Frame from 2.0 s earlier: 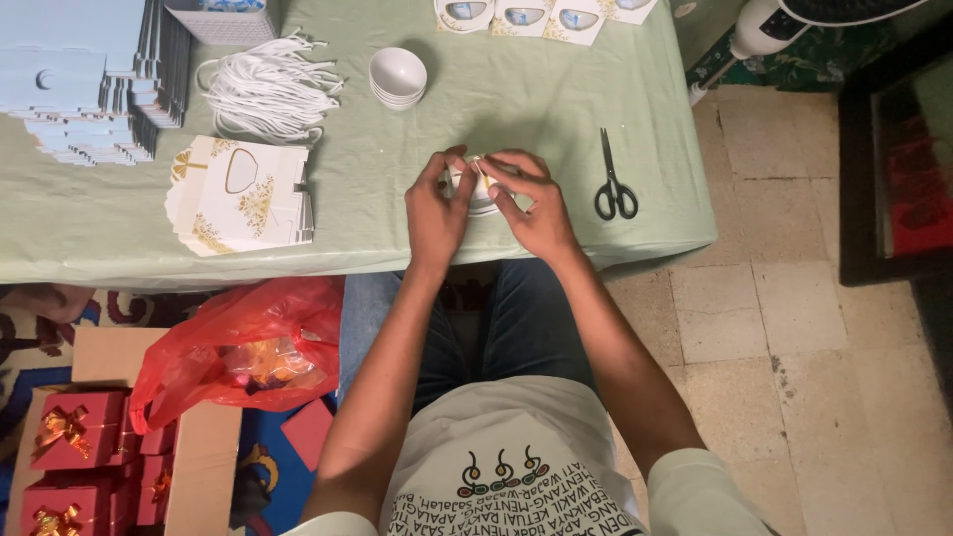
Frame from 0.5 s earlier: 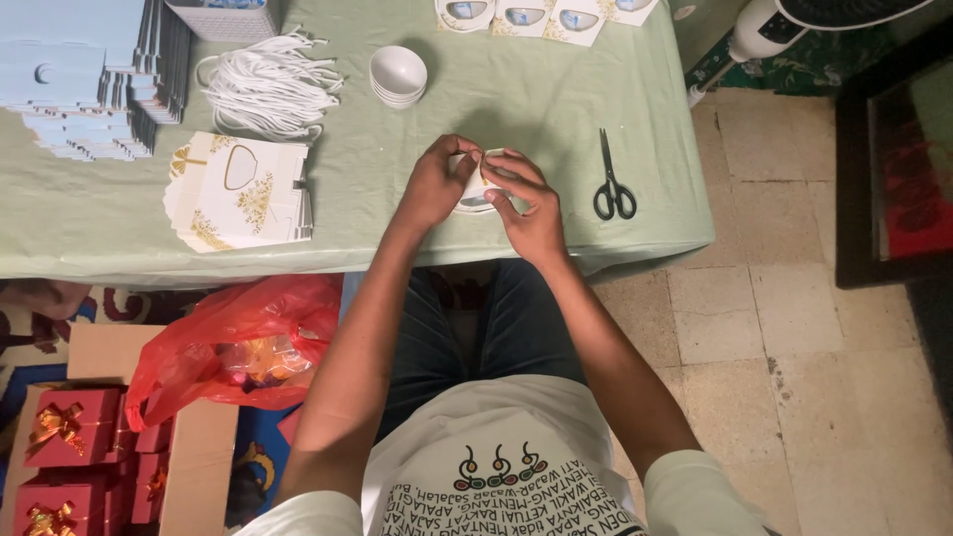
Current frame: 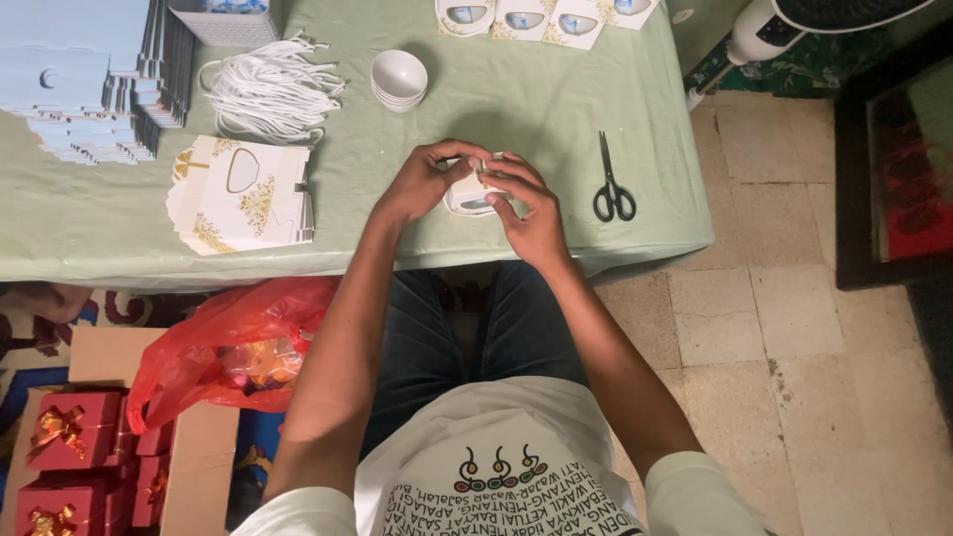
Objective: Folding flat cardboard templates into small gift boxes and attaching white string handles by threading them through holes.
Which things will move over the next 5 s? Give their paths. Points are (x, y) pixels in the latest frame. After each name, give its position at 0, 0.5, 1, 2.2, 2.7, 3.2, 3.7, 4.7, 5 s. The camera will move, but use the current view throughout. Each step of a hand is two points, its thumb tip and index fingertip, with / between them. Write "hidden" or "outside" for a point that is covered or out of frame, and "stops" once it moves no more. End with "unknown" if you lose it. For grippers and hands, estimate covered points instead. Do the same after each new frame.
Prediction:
white and gold gift box with string handle: (474, 186) (474, 186) (479, 179) (489, 177) (489, 183) (494, 183) (575, 128) (638, 23) (644, 9)
left hand: (478, 165)/(491, 155) (478, 165)/(485, 140) (472, 161)/(467, 142) (464, 193)/(469, 169) (456, 153)/(455, 134) (454, 178)/(448, 166) (542, 138)/(537, 114) (624, 88)/(605, 31) (632, 84)/(611, 35)
right hand: (484, 193)/(479, 177) (488, 195)/(476, 180) (488, 193)/(476, 174) (517, 205)/(514, 182) (520, 144)/(512, 145) (531, 198)/(529, 162) (601, 140)/(606, 116) (637, 75)/(659, 41) (636, 71)/(663, 36)

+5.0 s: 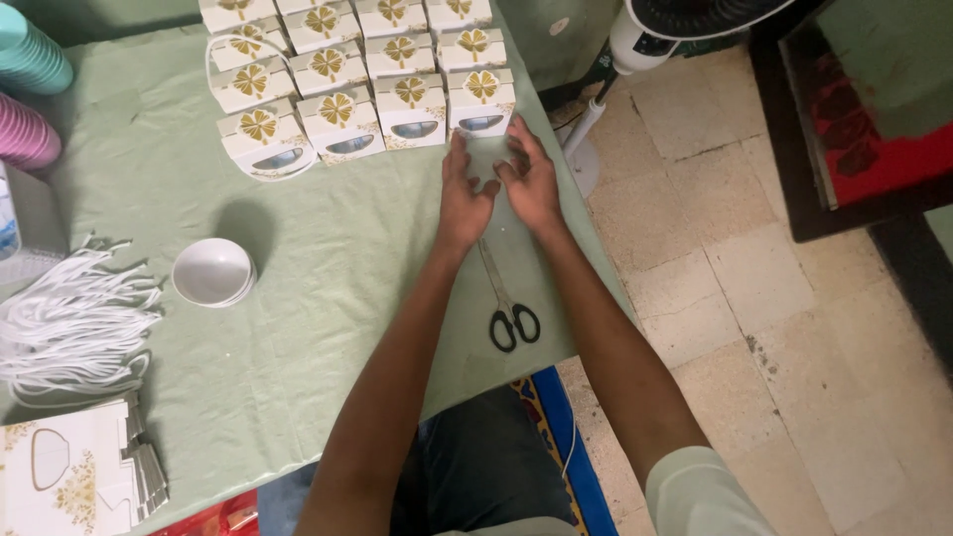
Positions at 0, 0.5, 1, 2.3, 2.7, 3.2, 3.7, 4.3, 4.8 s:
white and gold cardboard box template: (60, 479) (60, 479) (60, 479) (57, 478) (58, 479) (70, 482) (93, 475) (309, 358) (308, 323)
left hand: (496, 183)/(457, 134) (426, 287)/(427, 259) outside (117, 528)/outside (107, 535)/outside outside outside (309, 425)/(247, 361) (297, 375)/(306, 349)
right hand: (499, 163)/(516, 117) (444, 236)/(440, 218) (133, 498)/(129, 474) (83, 500)/(82, 418) (85, 505)/(75, 430) (87, 504)/(75, 433) (140, 464)/(143, 415) (333, 408)/(360, 335) (350, 405)/(353, 362)

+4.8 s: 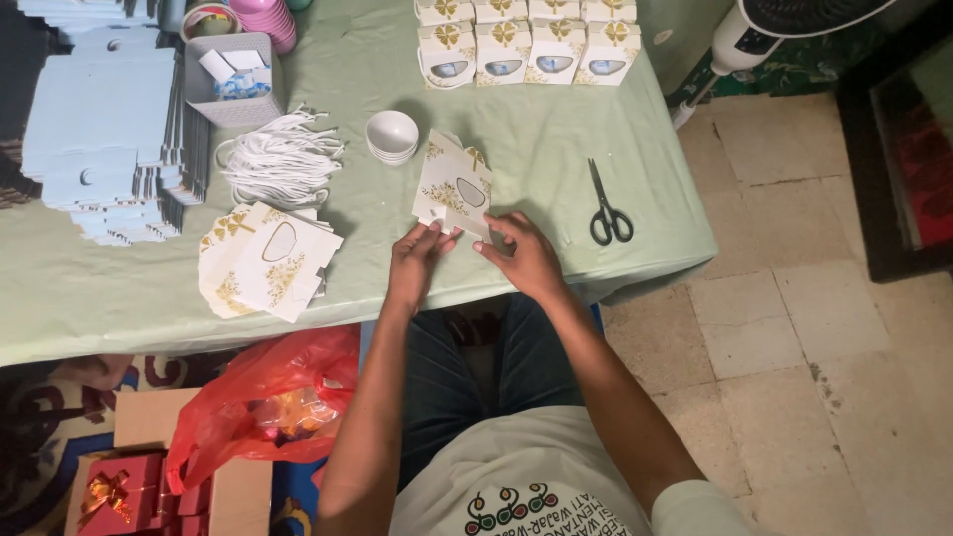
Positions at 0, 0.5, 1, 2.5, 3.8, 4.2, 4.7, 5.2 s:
white and gold cardboard box template: (454, 188) (462, 193) (467, 195) (471, 224) (478, 190) (464, 196) (465, 198) (465, 210)
left hand: (439, 223)/(444, 213) (446, 224)/(398, 185) (445, 219)/(428, 200) (436, 222)/(434, 218) (399, 219)/(398, 211) (435, 215)/(404, 190) (444, 229)/(409, 194) (456, 222)/(445, 219)
right hand: (478, 250)/(486, 218) (493, 240)/(485, 231) (491, 235)/(488, 225) (484, 184)/(499, 181) (507, 182)/(526, 168) (491, 189)/(489, 184) (502, 184)/(498, 196) (479, 184)/(497, 213)

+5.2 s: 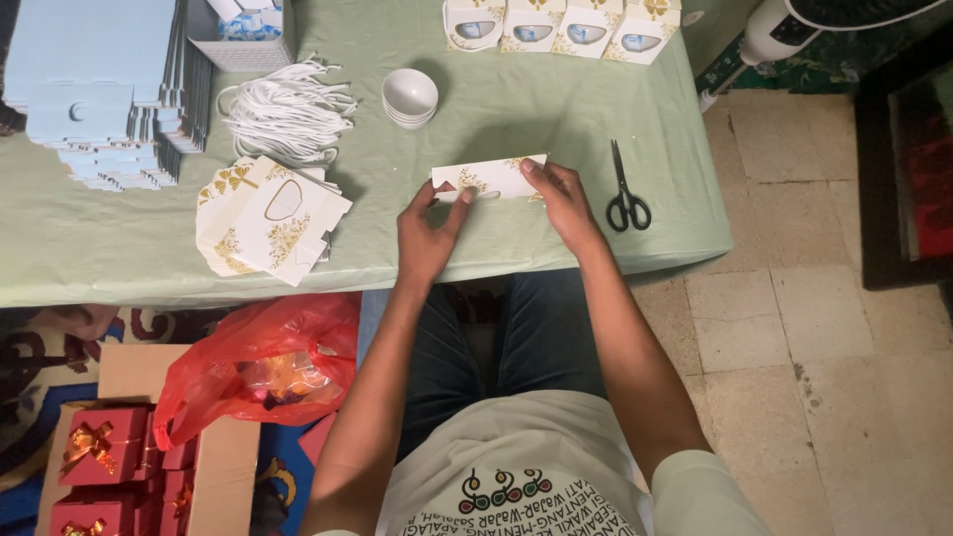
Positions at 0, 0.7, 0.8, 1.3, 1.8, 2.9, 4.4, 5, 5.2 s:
white and gold cardboard box template: (488, 180) (490, 191) (491, 193) (487, 199) (479, 219) (475, 208) (470, 198) (473, 195) (481, 172)
left hand: (476, 193)/(463, 189) (455, 172)/(462, 188) (456, 172)/(461, 185) (468, 182)/(453, 182) (466, 191)/(454, 192) (476, 219)/(456, 161) (472, 217)/(472, 191) (475, 208)/(458, 164) (467, 194)/(387, 154)
right hand: (508, 153)/(524, 187) (522, 167)/(534, 198) (519, 161)/(534, 194) (525, 163)/(539, 201) (474, 259)/(489, 176) (480, 239)/(484, 167) (488, 221)/(478, 192) (491, 208)/(481, 177) (518, 183)/(516, 154)

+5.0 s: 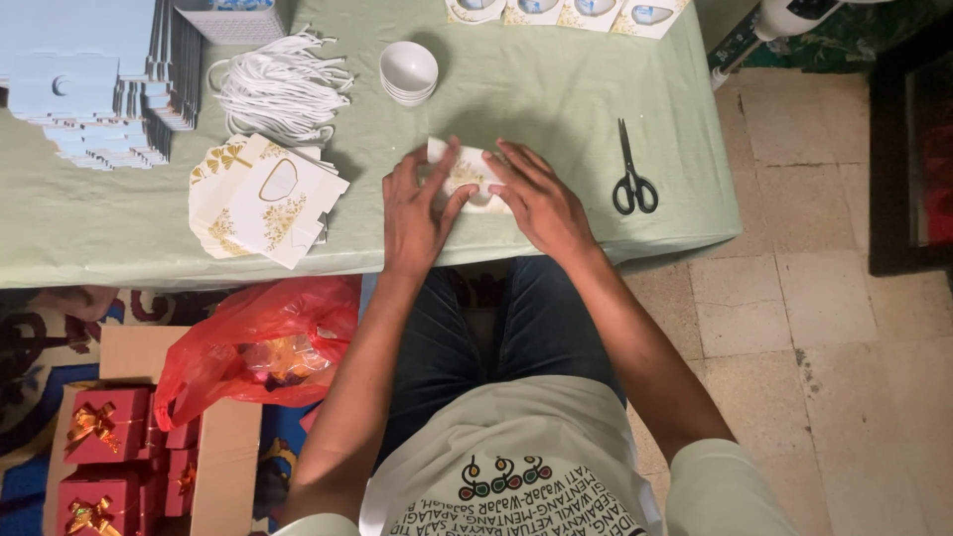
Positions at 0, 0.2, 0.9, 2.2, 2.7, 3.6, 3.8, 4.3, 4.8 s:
white and gold cardboard box template: (474, 176) (482, 151) (485, 188) (488, 196) (491, 193) (495, 191) (498, 181) (496, 179) (494, 188)
left hand: (476, 189)/(458, 142) (467, 174)/(383, 131) (457, 182)/(445, 155) (451, 180)/(469, 182) (447, 183)/(451, 172) (502, 225)/(463, 175) (507, 218)/(470, 168) (510, 215)/(454, 139) (492, 187)/(474, 154)
right hand: (492, 189)/(481, 156) (520, 163)/(518, 132) (511, 194)/(512, 179) (523, 197)/(516, 212) (531, 192)/(522, 190) (517, 216)/(527, 175) (531, 192)/(545, 148) (517, 182)/(522, 183) (517, 176)/(512, 170)

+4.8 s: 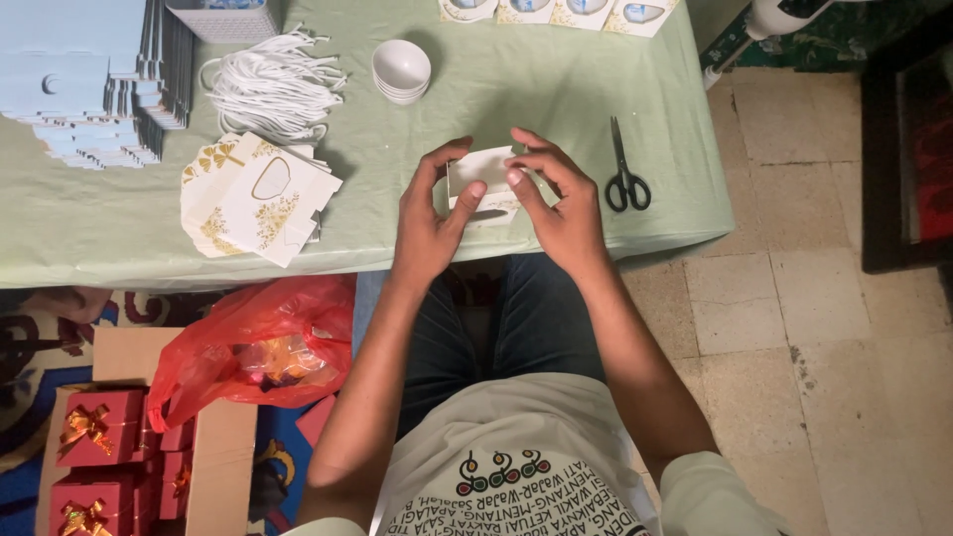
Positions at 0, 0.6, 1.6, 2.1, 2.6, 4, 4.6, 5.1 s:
white and gold cardboard box template: (485, 185) (483, 189) (483, 193) (478, 196) (468, 263) (476, 276) stops
left hand: (484, 183)/(465, 150) (498, 205)/(476, 188) (498, 202)/(463, 186) (507, 239)/(438, 146) (486, 305)/(487, 206) (474, 323)/(502, 239) (474, 329)/(511, 241) (462, 318)/(484, 267)
right hand: (509, 172)/(503, 167) (505, 171)/(504, 155) (511, 172)/(498, 183) (506, 204)/(504, 172) (474, 294)/(474, 233) (495, 290)/(495, 297) (478, 314)/(469, 276) (505, 278)/(506, 289)

